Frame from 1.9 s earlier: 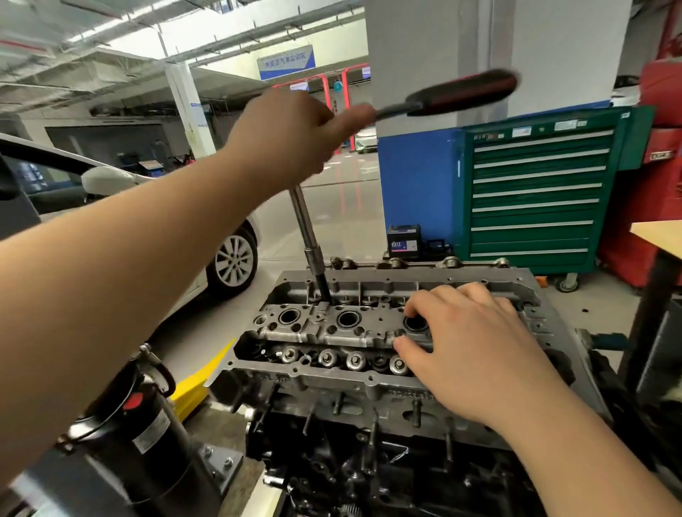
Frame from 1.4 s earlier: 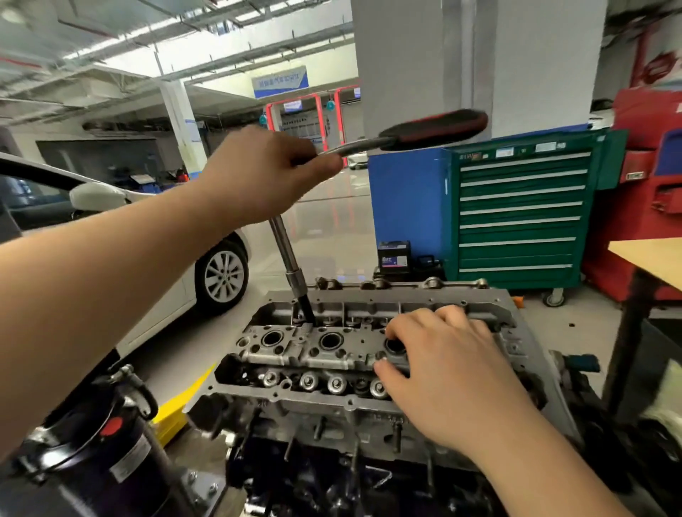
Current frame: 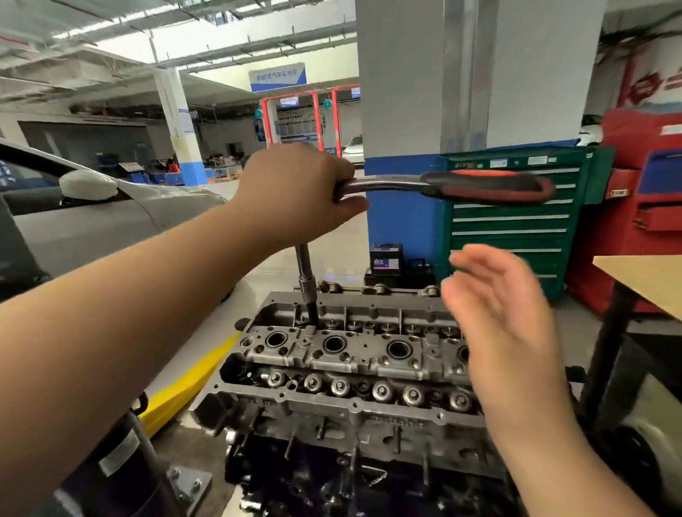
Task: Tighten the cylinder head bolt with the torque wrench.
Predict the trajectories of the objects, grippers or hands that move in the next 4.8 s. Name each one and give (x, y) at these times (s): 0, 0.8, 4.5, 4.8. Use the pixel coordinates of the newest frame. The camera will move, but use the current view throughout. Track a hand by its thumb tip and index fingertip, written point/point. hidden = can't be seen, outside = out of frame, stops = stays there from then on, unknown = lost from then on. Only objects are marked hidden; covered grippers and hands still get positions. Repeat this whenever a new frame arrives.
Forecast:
ratchet wrench with red and black handle: (410, 184) (304, 172) hidden (304, 177)
steel socket extension bar with bit: (305, 267) (295, 244) (308, 258) (304, 250)
left hand: (365, 194)/(322, 196) (324, 236)/(305, 266) (326, 255)/(319, 279) (329, 267)/(304, 271)
right hand: (444, 283)/(456, 248) (268, 196)/(251, 182) unknown

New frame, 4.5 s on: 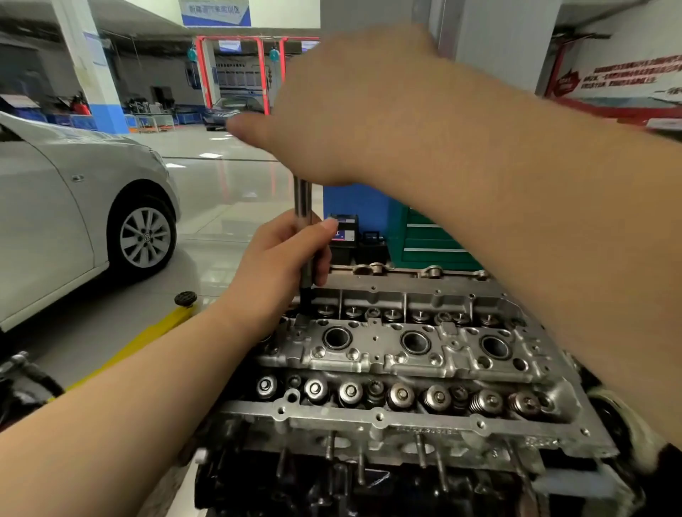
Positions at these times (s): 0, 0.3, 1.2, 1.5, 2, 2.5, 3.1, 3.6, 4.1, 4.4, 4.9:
ratchet wrench with red and black handle: hidden (313, 116) (316, 129) (325, 122) (285, 125) (432, 157) (394, 124) (392, 127) (389, 122) (309, 124) (339, 121)
steel socket extension bar with bit: (305, 229) (301, 219) (294, 227) (299, 219) (292, 223) (304, 217) (300, 220) (299, 224) (300, 227) (297, 233) (297, 227)
left hand: (329, 227)/(318, 257) (333, 243)/(303, 248) (331, 222)/(313, 245) (336, 209)/(308, 236) (319, 202)/(312, 226) (310, 175)/(321, 197) (320, 170)/(299, 206) (323, 158)/(298, 217) (325, 196)/(316, 227) (325, 186)/(308, 214) (330, 165)/(296, 195)

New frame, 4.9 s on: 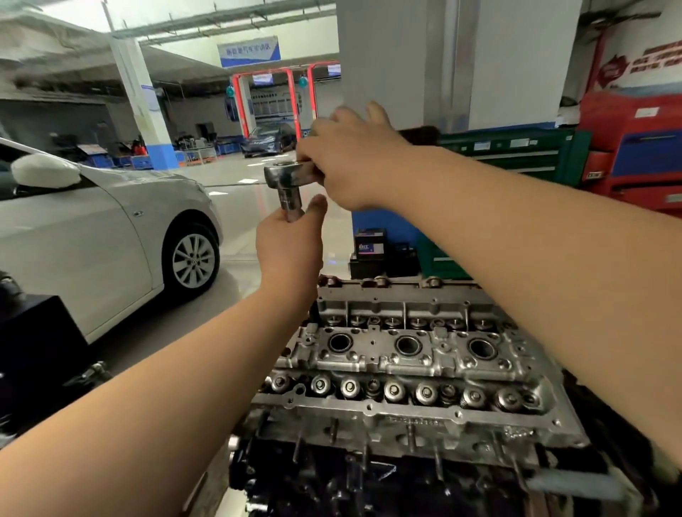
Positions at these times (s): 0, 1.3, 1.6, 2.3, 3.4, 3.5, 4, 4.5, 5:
ratchet wrench with red and black handle: (330, 162) (318, 163) (355, 165) (351, 160) (358, 165) (314, 168) (395, 168) (301, 164) (299, 169)
left hand: (325, 198)/(297, 225) (310, 204)/(318, 237) (321, 202)/(304, 244) (312, 207)/(309, 239) (321, 217)/(315, 253) (323, 217)/(318, 261) (308, 195)/(303, 192) (319, 214)/(319, 220) (335, 227)/(305, 235)
right hand: (329, 176)/(317, 171) (327, 164)/(335, 172) (345, 165)/(349, 173) (344, 168)/(341, 172) (356, 170)/(352, 181) (331, 167)/(311, 178) (357, 164)/(356, 180) (316, 179)/(315, 179) (319, 174)/(302, 186)

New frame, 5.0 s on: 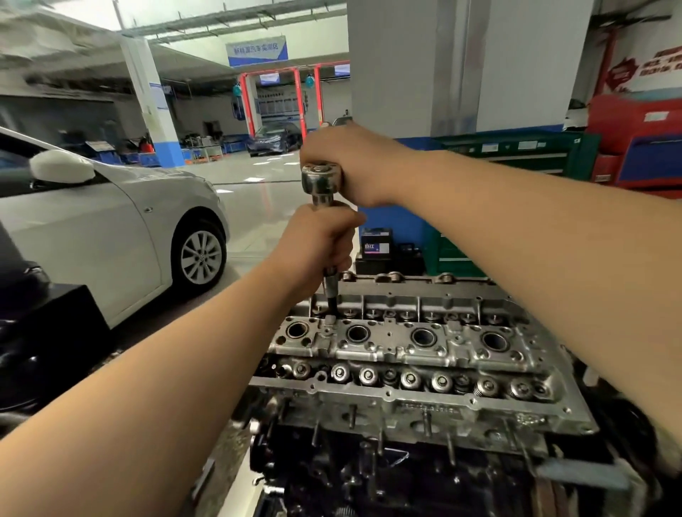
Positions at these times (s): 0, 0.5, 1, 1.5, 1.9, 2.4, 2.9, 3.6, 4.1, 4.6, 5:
ratchet wrench with red and black handle: (324, 168) (341, 168) (382, 165) (388, 164) (371, 164) (388, 193) (388, 167) (353, 167) (350, 175) (367, 126) (500, 135)
steel socket extension bar with bit: (328, 254) (322, 253) (321, 251) (329, 246) (317, 254) (331, 245) (322, 253) (329, 243) (327, 251) (329, 217) (384, 205)
left hand: (357, 223)/(329, 231) (341, 206)/(331, 228) (334, 212)/(323, 229) (327, 207)/(343, 226) (329, 212)/(328, 232) (339, 225)/(350, 230) (341, 230)/(330, 228) (349, 233)/(334, 244) (351, 238)/(349, 261) (353, 219)/(346, 234) (409, 214)/(386, 227)
right hand: (342, 173)/(326, 184) (356, 172)/(338, 181) (367, 177)/(371, 181) (376, 169)/(370, 174) (355, 172)/(339, 169) (375, 179)/(366, 175) (370, 189)/(371, 174) (355, 170)/(358, 174) (339, 194)/(345, 183) (301, 118)/(337, 146) (401, 101)/(415, 147)

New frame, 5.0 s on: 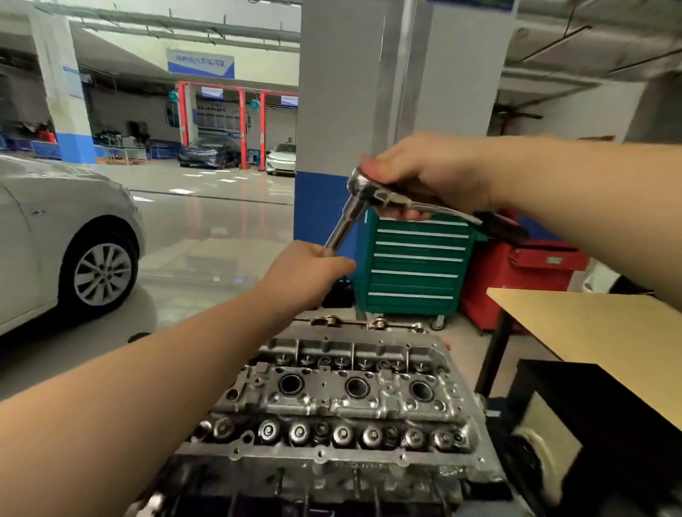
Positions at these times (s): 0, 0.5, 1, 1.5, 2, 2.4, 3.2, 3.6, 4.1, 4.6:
ratchet wrench with red and black handle: (437, 209) (613, 331) (592, 406) (569, 377) (594, 392) stops
steel socket extension bar with bit: (328, 252) (327, 272) (351, 285) (332, 272) (332, 273) (318, 280) (324, 277) (331, 281) stops
left hand: (352, 263)/(329, 274) (357, 273)/(342, 296) (379, 282)/(364, 308) (363, 270)/(349, 297) (359, 272)/(346, 300) (348, 278)/(343, 311) (366, 285)/(346, 321) (337, 296)/(335, 269) (348, 297)/(335, 268) (340, 293)/(334, 266)
right hand: (354, 163)/(363, 204) (534, 265)/(539, 273) (575, 377)/(541, 352) (538, 347)/(519, 335) (342, 334)/(345, 291) (347, 318)/(328, 280) (321, 353)/(333, 331) (310, 351)/(318, 346) (316, 345)/(316, 335) (326, 342)/(317, 331)

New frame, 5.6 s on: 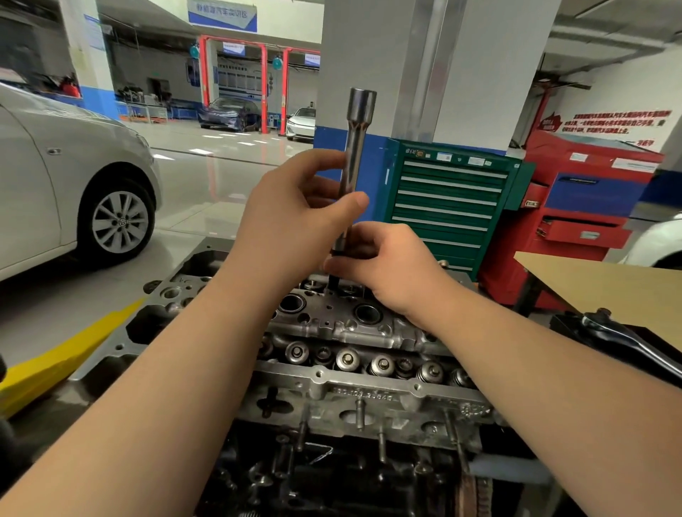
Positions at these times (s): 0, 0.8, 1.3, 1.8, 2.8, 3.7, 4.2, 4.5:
left hand: (358, 195)/(351, 162) (344, 198)/(347, 155) (354, 202)/(349, 155) (366, 206)/(355, 167) (365, 219)/(361, 187) (345, 197)/(343, 162) (351, 197)/(349, 168) (344, 203)/(345, 176)

